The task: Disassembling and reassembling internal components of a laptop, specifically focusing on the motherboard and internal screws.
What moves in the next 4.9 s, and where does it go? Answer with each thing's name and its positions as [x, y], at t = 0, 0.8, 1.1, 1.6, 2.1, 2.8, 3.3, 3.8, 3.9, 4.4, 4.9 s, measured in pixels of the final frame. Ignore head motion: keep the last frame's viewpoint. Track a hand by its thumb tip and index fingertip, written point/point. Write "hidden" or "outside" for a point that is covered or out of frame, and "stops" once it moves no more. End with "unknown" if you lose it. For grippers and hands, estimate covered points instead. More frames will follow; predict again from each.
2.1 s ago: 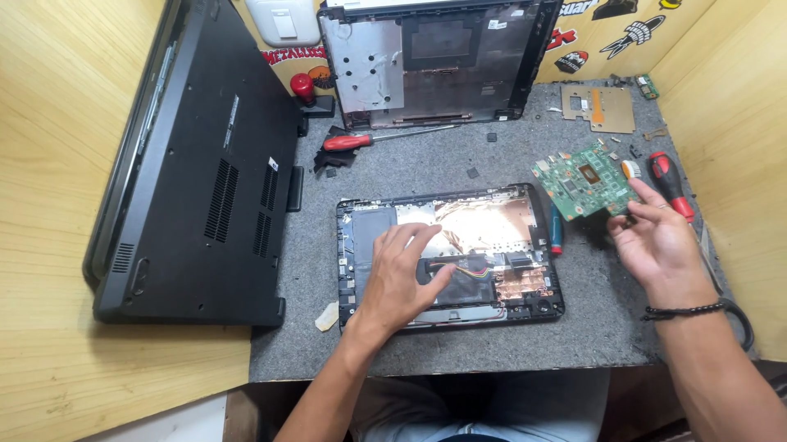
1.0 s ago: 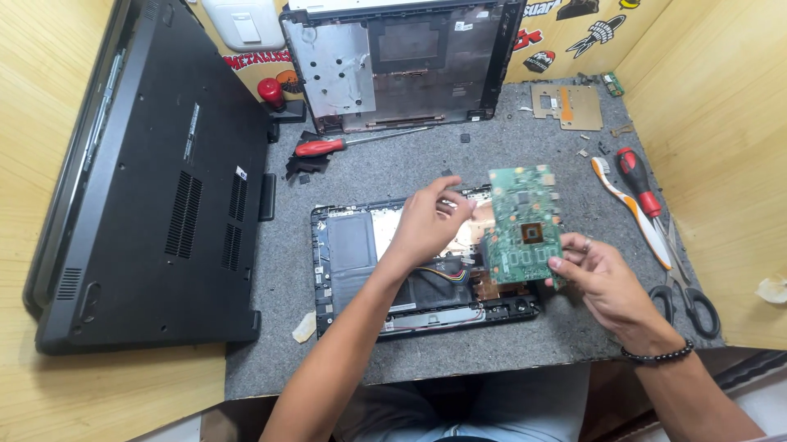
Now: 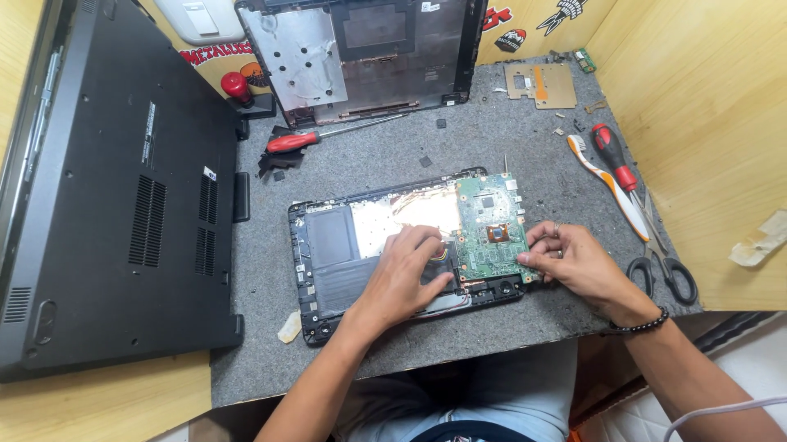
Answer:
green laptop motherboard: [492, 227] [477, 193] [474, 207] [523, 240] [465, 177] [468, 217] [472, 219] [483, 225] [477, 224] [476, 237] [469, 242]
left hand: [446, 278]/[438, 260] [439, 303]/[426, 247] [441, 296]/[421, 268] [444, 262]/[433, 253] [407, 189]/[397, 181] [409, 160]/[488, 162] [447, 252]/[464, 168] [451, 289]/[450, 276] [452, 291]/[451, 275] [447, 289]/[450, 264] [449, 288]/[449, 260]
right hand: [521, 259]/[523, 245] [519, 193]/[512, 189] [518, 206]/[509, 203] [498, 195]/[514, 203] [495, 136]/[493, 153] [481, 297]/[507, 250] [527, 228]/[526, 193] [483, 172]/[465, 171] [467, 171]/[450, 173] [462, 218]/[447, 182] [457, 218]/[449, 190]

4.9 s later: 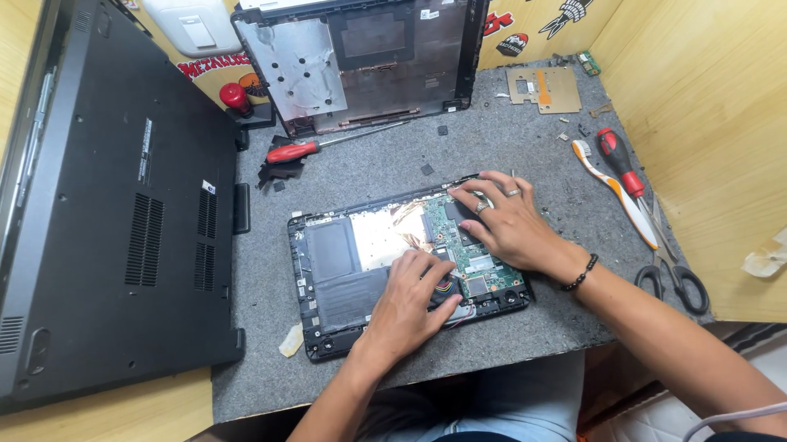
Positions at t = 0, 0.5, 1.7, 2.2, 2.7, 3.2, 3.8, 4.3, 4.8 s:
left hand: [455, 298]/[455, 269] [448, 286]/[451, 261] [454, 282]/[451, 265] [428, 272]/[444, 268] [405, 248]/[421, 237] [418, 234]/[422, 229] [457, 272]/[454, 253] [459, 280]/[453, 267] [458, 280]/[453, 266]
right hand: [462, 225]/[453, 196] [473, 280]/[462, 224] [474, 263]/[468, 245] [472, 263]/[464, 245] [503, 242]/[500, 194] [502, 251]/[501, 201] [499, 261]/[498, 209] [502, 251]/[507, 212] [541, 111]/[571, 92]

